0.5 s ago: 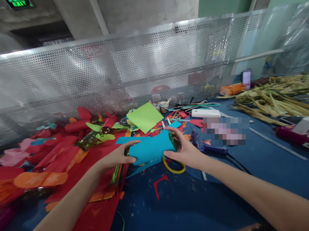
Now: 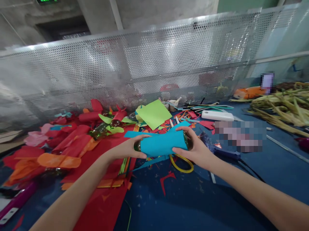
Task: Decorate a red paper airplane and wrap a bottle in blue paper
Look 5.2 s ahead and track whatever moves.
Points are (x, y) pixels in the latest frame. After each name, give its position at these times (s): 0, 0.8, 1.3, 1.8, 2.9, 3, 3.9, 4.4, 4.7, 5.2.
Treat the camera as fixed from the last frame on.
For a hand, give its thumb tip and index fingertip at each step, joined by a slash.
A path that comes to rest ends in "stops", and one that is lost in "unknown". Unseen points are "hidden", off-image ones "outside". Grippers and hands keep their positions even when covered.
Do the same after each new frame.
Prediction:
green bottle wrapped in blue paper: (162, 144) (162, 139) (162, 142) (159, 137) (157, 171) (157, 172) (151, 141) (154, 139) (154, 137) (158, 139)
left hand: (148, 158)/(152, 136) (150, 152)/(150, 130) (151, 150)/(152, 134) (140, 134)/(147, 121) (146, 138)/(160, 139) (144, 136)/(158, 136) (134, 124)/(140, 122) (135, 125)/(146, 125) (135, 125)/(144, 124) (138, 124)/(143, 123)
right hand: (171, 149)/(174, 133) (182, 129)/(182, 126) (174, 142)/(175, 130) (173, 137)/(173, 135) (162, 187)/(149, 165) (161, 187)/(149, 166) (171, 147)/(167, 138) (165, 157)/(169, 136) (169, 151)/(173, 132) (169, 150)/(173, 135)

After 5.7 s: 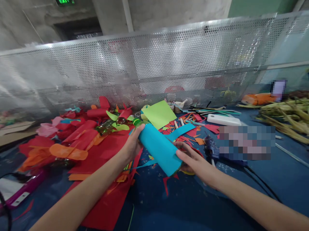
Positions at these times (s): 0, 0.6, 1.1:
green bottle wrapped in blue paper: (159, 148) (154, 138) hidden
left hand: (145, 122)/(149, 124) (152, 128)/(157, 131) unknown
right hand: (176, 148)/(171, 147) (177, 145)/(171, 148) (182, 154)/(180, 148)

